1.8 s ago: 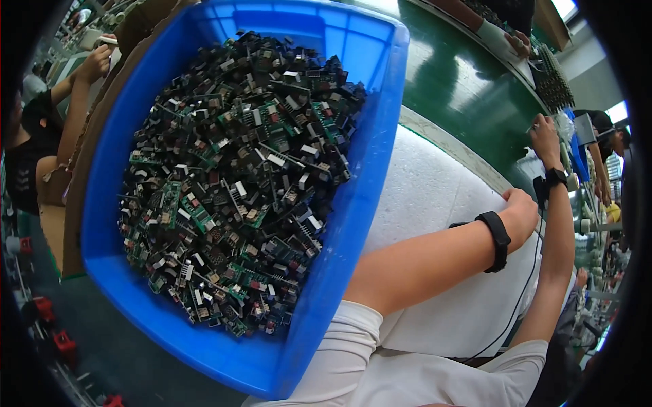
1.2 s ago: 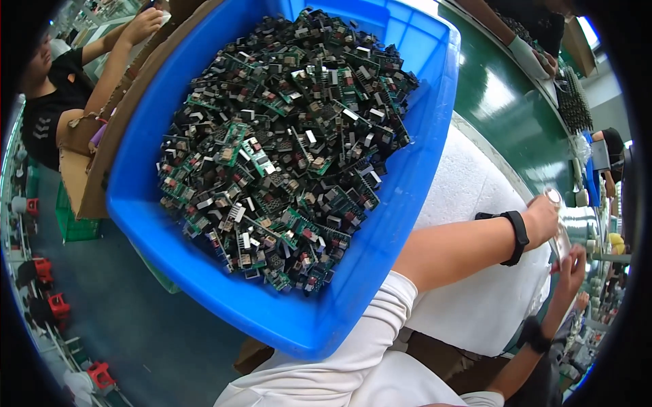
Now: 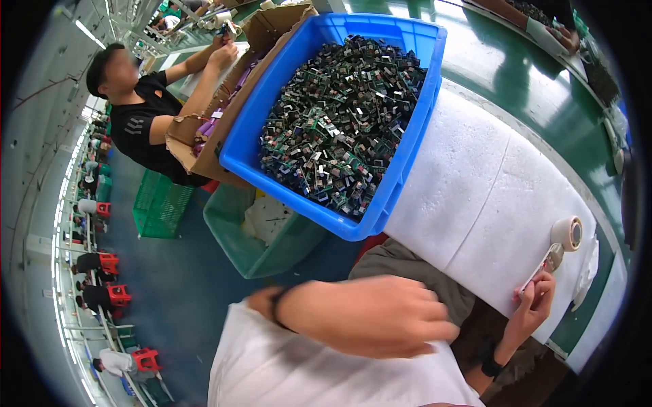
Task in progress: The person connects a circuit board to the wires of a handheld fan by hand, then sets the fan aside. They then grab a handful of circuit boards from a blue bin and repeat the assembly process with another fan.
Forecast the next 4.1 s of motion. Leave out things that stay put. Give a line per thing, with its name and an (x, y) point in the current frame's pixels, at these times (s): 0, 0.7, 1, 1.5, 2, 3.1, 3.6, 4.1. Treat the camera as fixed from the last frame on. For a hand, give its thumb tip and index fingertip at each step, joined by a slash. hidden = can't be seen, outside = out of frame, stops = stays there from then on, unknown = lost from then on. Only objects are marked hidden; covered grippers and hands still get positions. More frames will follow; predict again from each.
cream handheld fan: (555, 254) (565, 253) (567, 240) (566, 240) (566, 248) stops
handful of green circuit boards: hidden hidden hidden hidden (381, 99) (381, 104) (378, 98) (368, 85)
left hand: (426, 348)/(447, 326) (418, 109)/(436, 59) (421, 102)/(429, 57) (423, 112)/(433, 69) (411, 121)/(421, 74) (403, 123)/(413, 80) (409, 118)/(418, 80) (414, 103)/(420, 68)
right hand: (532, 281)/(531, 292) (541, 282)/(542, 294) (545, 270)/(546, 283) (544, 268)/(545, 280) (544, 276)/(543, 290) stops

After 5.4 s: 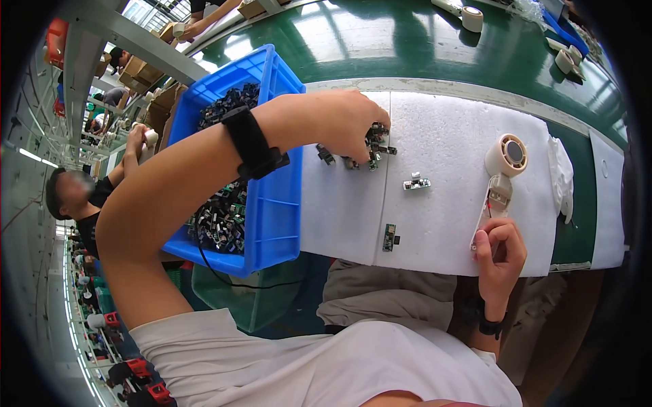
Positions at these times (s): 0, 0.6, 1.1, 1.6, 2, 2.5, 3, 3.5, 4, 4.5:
cream handheld fan: (500, 186) (492, 176) (487, 172) (455, 191) (451, 187) (452, 182) (456, 188) (462, 192) (458, 190) (451, 187)
handful of green circuit boards: (367, 146) (358, 129) stops
small green circuit board: (390, 238) (390, 238) (383, 229) (425, 233) (418, 250) (414, 220) (426, 216) (428, 223) (424, 233) (425, 241)
left hand: (361, 159)/(378, 129) (354, 329)/(362, 316) (396, 221)/(399, 200) (419, 213)/(428, 195) (412, 220)/(424, 208) (409, 201)/(416, 182) (424, 200)/(431, 179) (428, 207)/(440, 191) (423, 207)/(438, 191) (420, 206)/(435, 189)
right hand: (480, 232)/(488, 246) (476, 222)/(483, 233) (474, 215)/(480, 226) (431, 242)/(439, 237) (442, 209)/(437, 194) (439, 195)/(437, 185) (443, 206)/(441, 197) (446, 209)/(450, 201) (437, 211)/(448, 199) (432, 212)/(443, 196)

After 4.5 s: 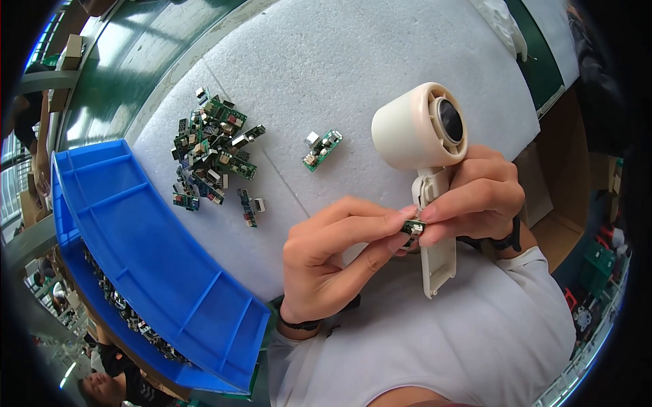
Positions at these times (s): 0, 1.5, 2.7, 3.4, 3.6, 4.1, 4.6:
cream handheld fan: (431, 180) (430, 191) (433, 188) (437, 192) (438, 191) (440, 187) (428, 184)
small green circuit board: (413, 228) (411, 216) (419, 218) (427, 221) (429, 221) (430, 220) (416, 224)
left hand: (392, 244)/(407, 213) (403, 243)/(421, 220) (407, 240)/(416, 219) (416, 243)/(438, 231) (418, 239)/(439, 233) (424, 236)/(446, 230) (415, 239)/(435, 233)
right hand: (420, 248)/(428, 214) (451, 243)/(458, 241) (454, 228)/(462, 216) (455, 236)/(472, 225) (458, 233)/(478, 223) (464, 230)/(482, 224) (446, 245)/(468, 214)

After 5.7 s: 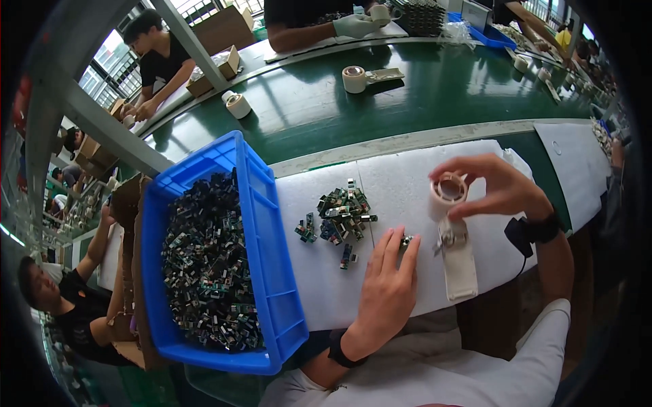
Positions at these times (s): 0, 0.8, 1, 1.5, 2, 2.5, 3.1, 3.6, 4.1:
cream handheld fan: (453, 229) (370, 111) stops
cream handheld fan: (368, 78) (368, 78) (325, 74) (251, 67) (426, 205) (436, 202) (449, 208) (440, 238) (441, 238)
small green circuit board: (444, 240) (389, 160) (375, 143) (350, 114) stops
small green circuit board: (405, 242) (399, 252) (397, 255) (392, 262) (398, 262) (398, 253) (408, 254) (408, 253) (400, 258)
left hand: (409, 264)/(417, 237) (407, 266)/(414, 249) (408, 266)/(414, 251) (387, 273)/(400, 255) (390, 269)/(405, 251) (391, 267)/(404, 252) (411, 266)/(419, 253) (420, 263)/(418, 252) (407, 256)/(401, 234)
right hand: (454, 219)/(434, 177) (373, 83)/(373, 64) (328, 81)/(326, 62) (286, 55)/(296, 21) (422, 178)/(442, 166) (446, 214)/(443, 199) (448, 235)/(440, 223) (427, 260)/(427, 251) (431, 254)/(431, 247)

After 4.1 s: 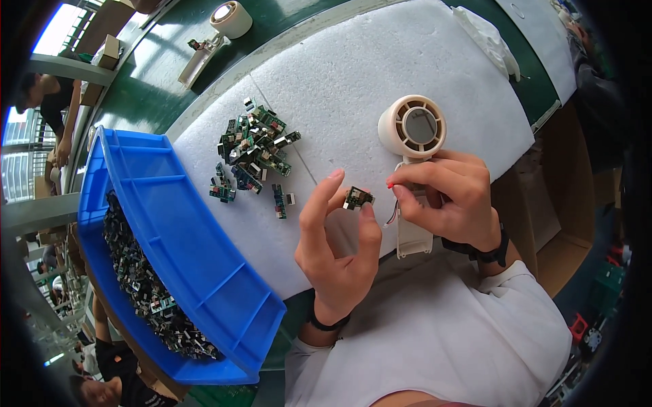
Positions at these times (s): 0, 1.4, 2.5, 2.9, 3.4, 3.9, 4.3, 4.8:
cream handheld fan: (413, 163) (428, 165) (419, 160) (416, 175) (416, 185) (417, 180) stops
small green circuit board: (358, 198) (403, 192) (408, 192) (400, 198) (396, 203) (402, 204) stops
left hand: (362, 207)/(336, 180) (388, 205)/(395, 182) (394, 208)/(404, 184) (387, 212)/(390, 188) (386, 217)/(387, 194) (390, 216)/(391, 193) (394, 213)/(400, 194) (389, 216)/(400, 201)
right hand: (403, 189)/(399, 181) (416, 193)/(419, 184) (414, 193)/(418, 179) (422, 214)/(423, 205) (414, 220)/(412, 218) (421, 198)/(426, 198) (422, 195)/(423, 192) (414, 203)/(414, 197)

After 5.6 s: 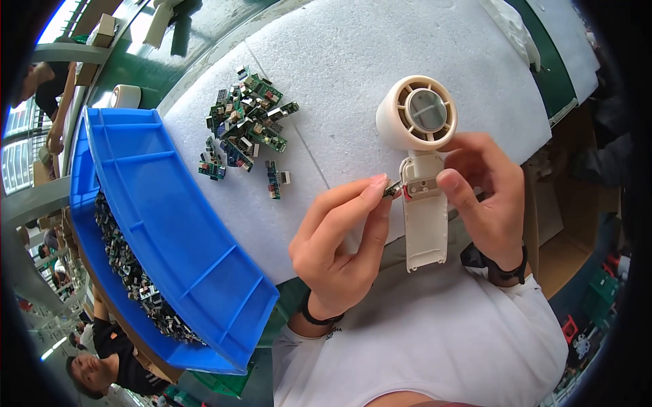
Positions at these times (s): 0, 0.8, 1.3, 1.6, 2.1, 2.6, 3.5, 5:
cream handheld fan: (422, 166) (393, 169) (398, 173) (395, 176) (430, 152) (404, 131) outside hidden
small green circuit board: (393, 189) (366, 186) (369, 188) (366, 193) (399, 181) (369, 160) hidden hidden
small green circuit board: (274, 179) (274, 179) (274, 179) (274, 179) (274, 179) (278, 179) (294, 212) (365, 215)
left hand: (377, 206)/(379, 183) (351, 211)/(350, 186) (356, 211)/(353, 188) (354, 215)/(351, 192) (340, 306)/(314, 290) (265, 245)/(233, 224) (226, 295)/(221, 287) (368, 251)/(349, 259)
right hand: (440, 177)/(450, 150) (383, 195)/(382, 143) (392, 195)/(383, 148) (387, 200)/(379, 156) (434, 179)/(426, 136) (454, 245)/(446, 225) outside (399, 210)/(384, 194)

